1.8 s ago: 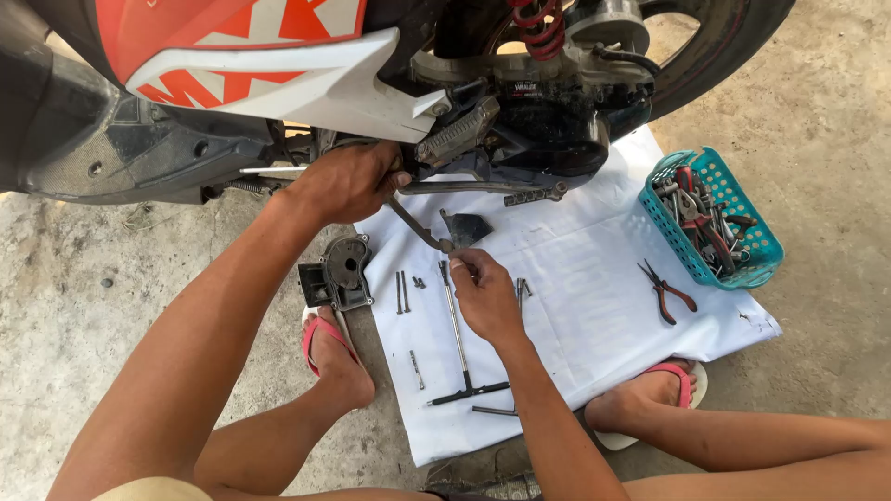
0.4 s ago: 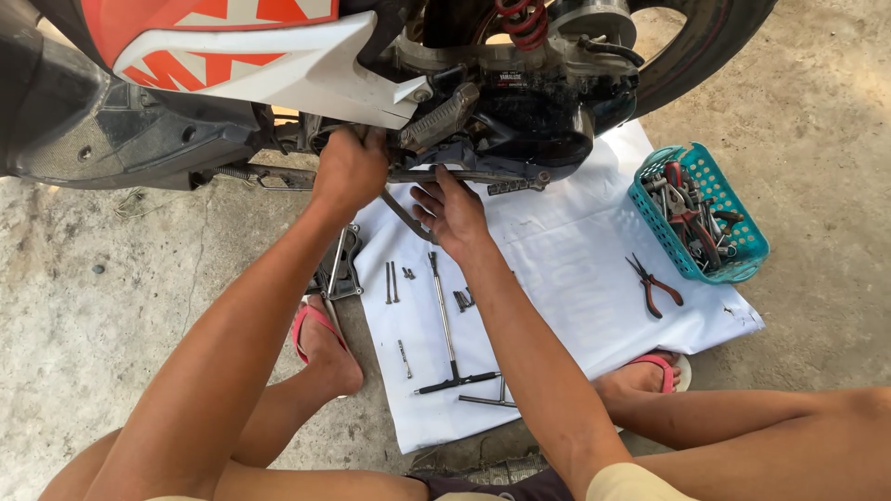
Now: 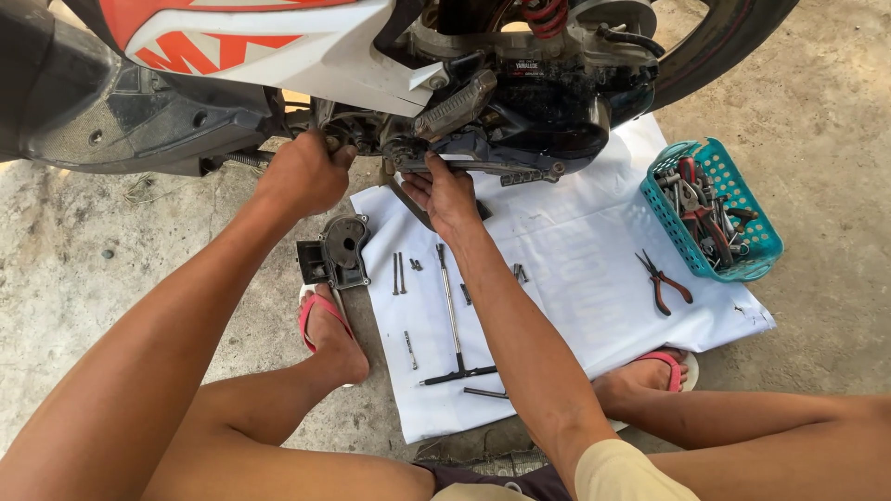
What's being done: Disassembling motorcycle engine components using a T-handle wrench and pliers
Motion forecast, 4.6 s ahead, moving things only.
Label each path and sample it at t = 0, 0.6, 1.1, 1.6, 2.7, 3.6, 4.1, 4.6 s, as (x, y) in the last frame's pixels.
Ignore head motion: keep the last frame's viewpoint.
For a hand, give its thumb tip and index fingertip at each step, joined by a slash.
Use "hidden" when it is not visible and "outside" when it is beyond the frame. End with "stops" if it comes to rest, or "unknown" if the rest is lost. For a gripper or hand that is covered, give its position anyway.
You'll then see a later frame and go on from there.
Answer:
T-handle wrench with yellow-tipped red grip: (331, 143) (373, 140) (277, 132) (279, 145) (327, 226) (265, 187) (264, 140) (261, 132)
left hand: (353, 157)/(331, 168) (394, 158)/(379, 165) (387, 164)/(380, 156) (379, 165)/(372, 150) (403, 146)/(381, 151) (386, 153)/(371, 153) (374, 159)/(359, 154) (379, 160)/(370, 161)

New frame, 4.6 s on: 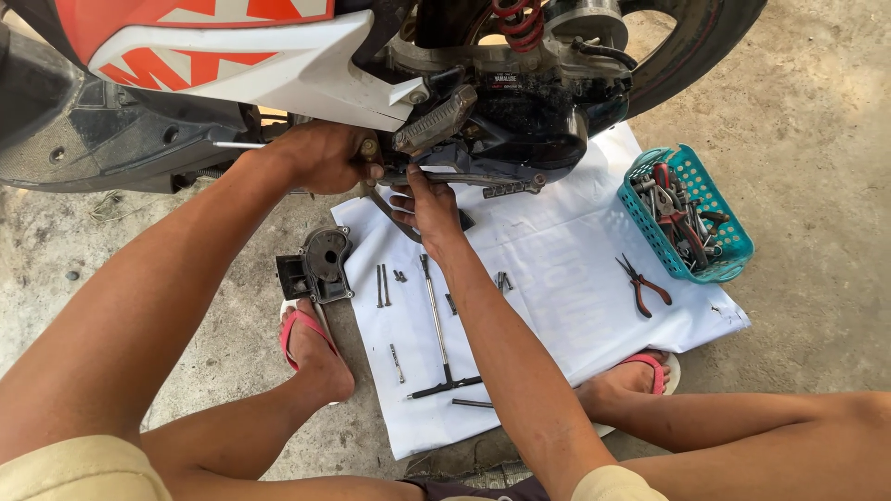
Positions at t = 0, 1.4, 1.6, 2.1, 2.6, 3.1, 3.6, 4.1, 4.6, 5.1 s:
T-handle wrench with yellow-tipped red grip: (256, 146) (362, 164) (365, 172) (318, 238) (368, 212) (385, 269) (426, 235) (424, 184) (450, 154) (439, 163)
left hand: (373, 175)/(363, 175) (376, 183)/(363, 193) (380, 187)/(368, 195) (394, 194)/(398, 199) (392, 215)/(391, 215) (397, 203)/(406, 212) (400, 147)/(390, 142) (412, 163)/(416, 138) (433, 145)/(408, 127) (406, 124)/(400, 141)
right hand: (412, 166)/(402, 177) (485, 123)/(478, 109) (427, 97)/(417, 56) (521, 106)/(516, 96) (571, 113)/(561, 114) (572, 112)/(563, 110) (571, 81)/(562, 86) (450, 214)/(451, 200) (496, 163)/(481, 163) (466, 195)/(458, 185)

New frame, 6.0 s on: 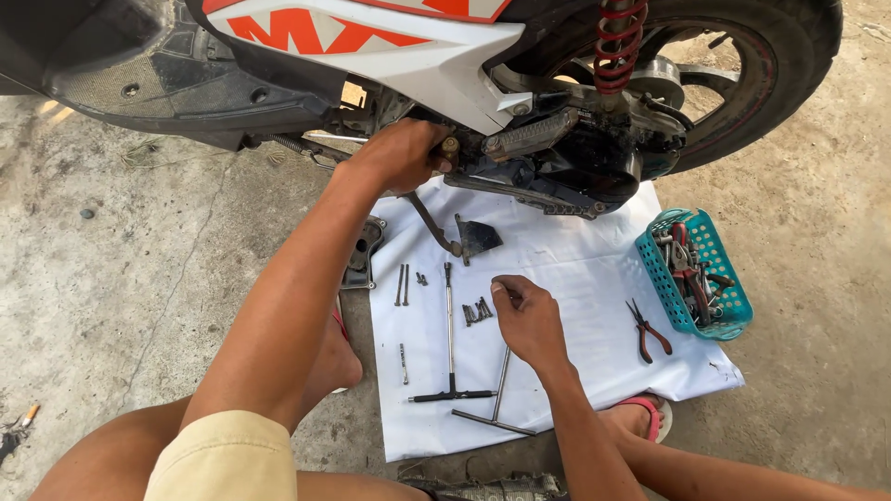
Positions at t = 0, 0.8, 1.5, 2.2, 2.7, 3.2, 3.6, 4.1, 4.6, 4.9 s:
T-handle wrench with yellow-tipped red grip: (448, 146) (355, 156) (381, 161) (410, 254) (414, 251) (450, 194) (449, 200) (379, 261) (339, 211) (351, 194)
left hand: (445, 167)/(433, 167) (433, 167)/(431, 147) (410, 170)/(399, 178) (456, 173)/(452, 194) (457, 170)/(443, 198) (456, 172)/(450, 196) (469, 190)/(449, 198) (434, 184)/(430, 190) (432, 181)/(430, 170) (446, 181)/(444, 169)
right hand: (500, 290)/(493, 285) (482, 253)/(475, 248) (461, 162)/(455, 166) (589, 194)/(590, 199) (578, 199)/(583, 198) (576, 204)/(579, 200) (570, 218)/(569, 222) (574, 205)/(564, 210) (598, 214)/(589, 228) (539, 250)/(538, 253)

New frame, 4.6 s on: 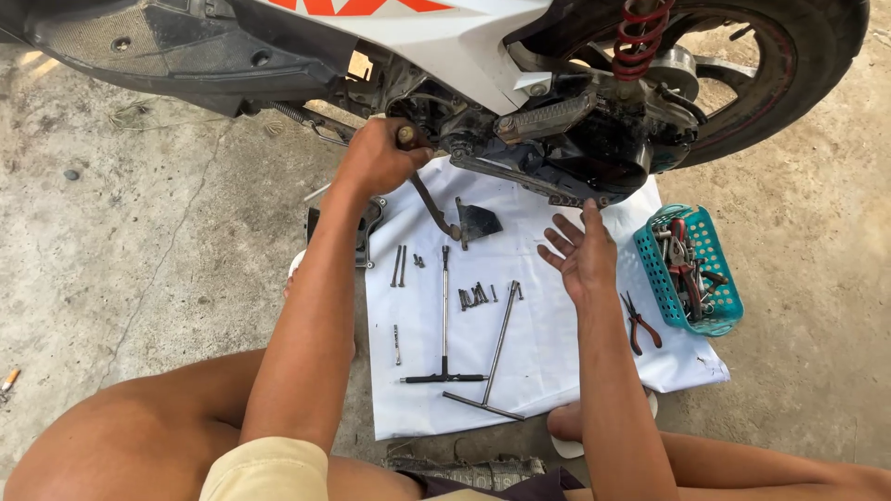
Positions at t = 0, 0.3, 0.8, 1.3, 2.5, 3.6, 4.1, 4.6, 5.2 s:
T-handle wrench with yellow-tipped red grip: (329, 188) (342, 170) (329, 232) (338, 224) (426, 217) (407, 216) (414, 223) (331, 223) (336, 179)
black transmission cover with kick-start lever: (560, 145) (560, 145) (560, 145) (560, 145) (560, 145) (560, 145) (560, 145) (560, 145) (514, 179)
left hand: (427, 160)/(425, 149) (441, 161)/(440, 148) (422, 181)/(407, 183) (431, 180)/(429, 169) (386, 160)/(409, 167) (362, 143)/(380, 177) (368, 150)/(396, 173) (368, 122)/(376, 142) (338, 141)/(339, 146)
right hand: (592, 201)/(581, 215) (531, 236)/(530, 239) (499, 238)/(496, 231) (444, 174)/(464, 163) (419, 183)/(467, 215) (415, 189)/(459, 219) (412, 196)/(459, 222) (629, 191)/(657, 187) (615, 137)/(620, 161)

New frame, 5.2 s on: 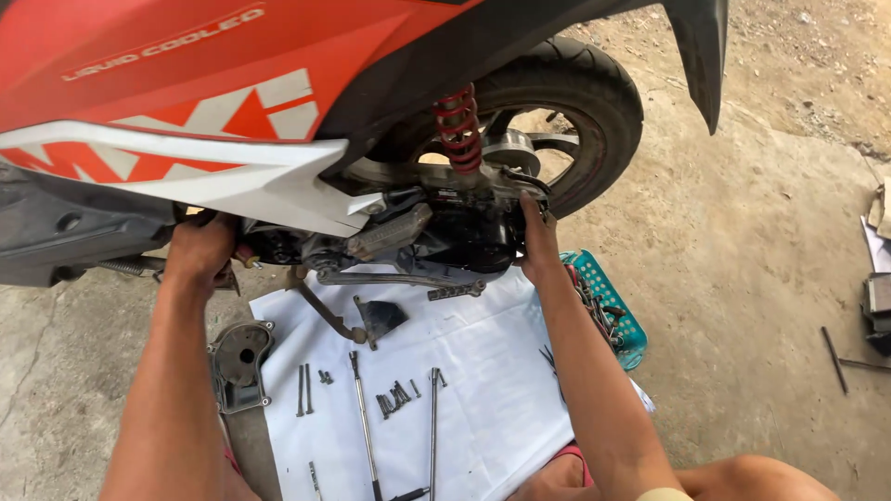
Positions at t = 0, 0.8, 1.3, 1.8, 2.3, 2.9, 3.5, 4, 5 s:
T-handle wrench with yellow-tipped red grip: (242, 256) (238, 252) (247, 241) (260, 230) (266, 229) (273, 226) (274, 227) (376, 349) hidden
black transmission cover with kick-start lever: (423, 237) (427, 226) (433, 220) (449, 214) (455, 211) (460, 211) (458, 216) (477, 215) (428, 229)
left hand: (238, 218)/(244, 221) (241, 218)/(246, 223) (249, 204)/(253, 212) (254, 188)/(258, 199) (252, 186)/(257, 201) (252, 179)/(259, 195) (247, 178)/(258, 196) (355, 273)/(368, 284) (410, 269)/(415, 284)
right hand: (519, 182)/(534, 200) (526, 181)/(541, 195) (539, 179)/(554, 201) (547, 175)/(561, 196) (555, 172)/(569, 190) (558, 170)/(571, 182) (558, 177)/(574, 187) (568, 202)/(557, 206) (509, 219)/(489, 224)

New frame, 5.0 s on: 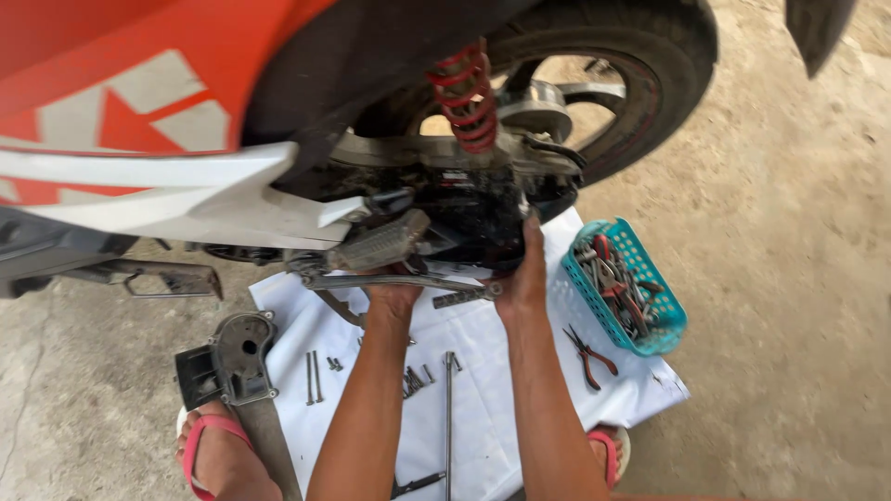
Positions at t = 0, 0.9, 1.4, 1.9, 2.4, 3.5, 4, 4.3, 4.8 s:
black transmission cover with kick-start lever: (437, 228) (437, 221) (452, 203) (421, 240) (431, 238) (440, 236) (426, 252) (429, 247) (413, 246)
left hand: (422, 268)/(429, 282) (364, 283)/(378, 290) (359, 283)/(376, 287) (357, 279)/(374, 283) (354, 280)/(371, 281) (333, 283)/(351, 278) (346, 278)/(362, 271) (384, 280)/(400, 271) (385, 285)/(402, 274)
right hand: (537, 211)/(511, 214) (541, 161)/(541, 232) (591, 152)/(585, 188) (639, 192)/(620, 190) (564, 159)/(586, 161) (572, 182)/(587, 191) (562, 193)/(577, 204) (564, 192)/(581, 204) (564, 201)/(557, 197)

